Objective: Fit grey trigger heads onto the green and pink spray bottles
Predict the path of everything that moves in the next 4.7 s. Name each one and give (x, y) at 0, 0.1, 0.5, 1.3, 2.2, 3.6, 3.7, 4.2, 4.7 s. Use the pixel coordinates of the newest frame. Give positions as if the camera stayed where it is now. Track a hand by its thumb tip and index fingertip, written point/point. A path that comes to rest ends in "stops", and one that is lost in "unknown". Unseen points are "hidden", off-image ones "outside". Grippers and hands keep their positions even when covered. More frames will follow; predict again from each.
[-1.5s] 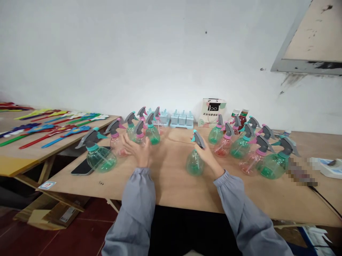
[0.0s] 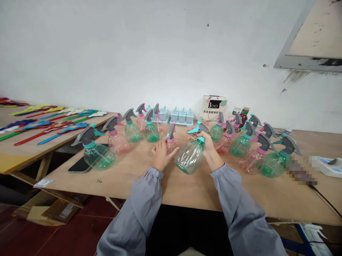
green spray bottle with grey trigger: (191, 153) (191, 154) (190, 154) (208, 161) (232, 154) stops
pink spray bottle with grey trigger: (171, 145) (171, 145) (171, 145) (172, 145) (172, 144) (188, 156) (188, 156) (185, 153) (185, 155)
green spray bottle with grey trigger: (151, 129) (151, 129) (151, 129) (151, 129) (151, 129) (158, 142) (159, 143) (162, 145) (162, 146)
right hand: (196, 135)/(195, 130) (196, 135)/(195, 131) (196, 136)/(195, 130) (216, 136)/(212, 138) (235, 137)/(254, 135) (185, 140)/(184, 133) (185, 137)/(183, 133) (186, 133)/(185, 131) unknown

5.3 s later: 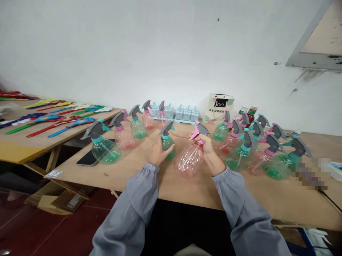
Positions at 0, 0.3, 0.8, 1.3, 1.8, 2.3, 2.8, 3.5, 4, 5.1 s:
pink spray bottle with grey trigger: (191, 155) (190, 155) (199, 148) (203, 144) (201, 134) (207, 126) (207, 125) (210, 124) stops
green spray bottle with grey trigger: (167, 144) (167, 144) (167, 144) (168, 144) (167, 144) (168, 144) (168, 143) (193, 153) (195, 154) (195, 159)
pink spray bottle with grey trigger: (162, 116) (162, 116) (162, 116) (162, 116) (162, 116) (162, 116) (162, 116) (165, 120) (167, 122) (167, 144)
right hand: (195, 137)/(192, 135) (192, 137)/(191, 135) (197, 134)/(198, 134) (199, 138)/(208, 131) (193, 140)/(205, 135) (200, 130)/(212, 129) (200, 130)/(213, 130) (192, 143)/(194, 130) (190, 139)/(185, 133) (195, 134)/(195, 134)

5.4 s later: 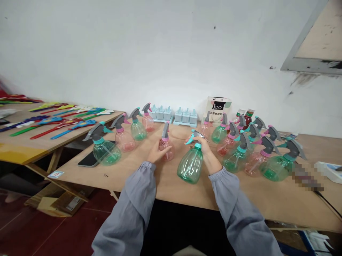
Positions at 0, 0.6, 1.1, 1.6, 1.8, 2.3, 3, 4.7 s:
green spray bottle with grey trigger: (191, 161) (188, 163) (187, 159) (203, 148) (203, 149) (207, 147) (207, 141) (204, 137)
pink spray bottle with grey trigger: (166, 146) (165, 146) (165, 145) (166, 146) (166, 146) (166, 146) (167, 145) (193, 158)
green spray bottle with grey trigger: (105, 149) (105, 149) (105, 149) (105, 149) (105, 149) (105, 149) (105, 149) (138, 156)
left hand: (171, 146)/(167, 140) (171, 146)/(167, 140) (171, 146)/(168, 140) (172, 146)/(168, 140) (171, 146)/(167, 140) (171, 146)/(167, 140) (171, 146)/(168, 140) (145, 154)/(137, 145)

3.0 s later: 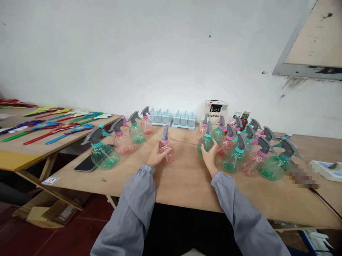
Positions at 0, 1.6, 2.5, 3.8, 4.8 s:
pink spray bottle with grey trigger: (166, 147) (193, 159) (189, 149) (185, 163) (183, 159)
green spray bottle with grey trigger: (103, 153) (137, 159) (167, 145) stops
left hand: (170, 148)/(167, 143) (144, 157)/(136, 148) (172, 143)/(168, 135) stops
right hand: (203, 144)/(211, 139) (187, 148)/(186, 135) (196, 129)/(189, 124) (189, 145)/(185, 142) (190, 144)/(189, 144)

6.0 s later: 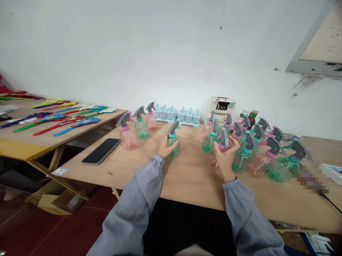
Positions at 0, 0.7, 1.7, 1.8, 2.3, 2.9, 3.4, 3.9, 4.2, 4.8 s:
green spray bottle with grey trigger: (173, 142) (185, 157) (189, 158) (189, 158) (192, 166) (187, 165) (187, 165) (188, 152) (191, 148) (189, 134)
pink spray bottle with grey trigger: (129, 135) (129, 135) (159, 143) stops
left hand: (177, 141)/(173, 132) (181, 154)/(181, 145) (165, 143)/(157, 139) stops
right hand: (217, 143)/(231, 138) (182, 138)/(184, 131) (193, 137)/(189, 134) (194, 137)/(191, 135) (188, 142)/(185, 141) (191, 142)/(189, 139) (191, 142)/(189, 139) (191, 134)/(192, 135) (188, 134)/(192, 133) (183, 139)/(196, 132)

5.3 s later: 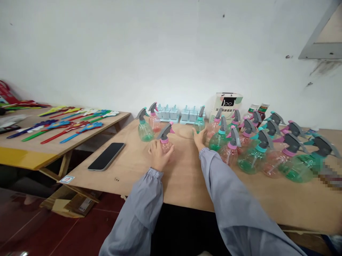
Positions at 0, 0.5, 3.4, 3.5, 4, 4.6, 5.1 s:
pink spray bottle with grey trigger: (166, 145) (171, 146) (196, 157) (198, 156) (204, 148) (203, 142) (201, 133)
green spray bottle with grey trigger: (145, 128) (145, 128) hidden (175, 147) stops
left hand: (172, 146)/(163, 140) (174, 148)/(171, 138) unknown
right hand: (195, 128)/(207, 126) (186, 137)/(193, 128) (201, 142)/(199, 140) (203, 141)/(202, 143) (199, 137)/(204, 130) (196, 149)/(205, 138) (194, 138)/(205, 132)

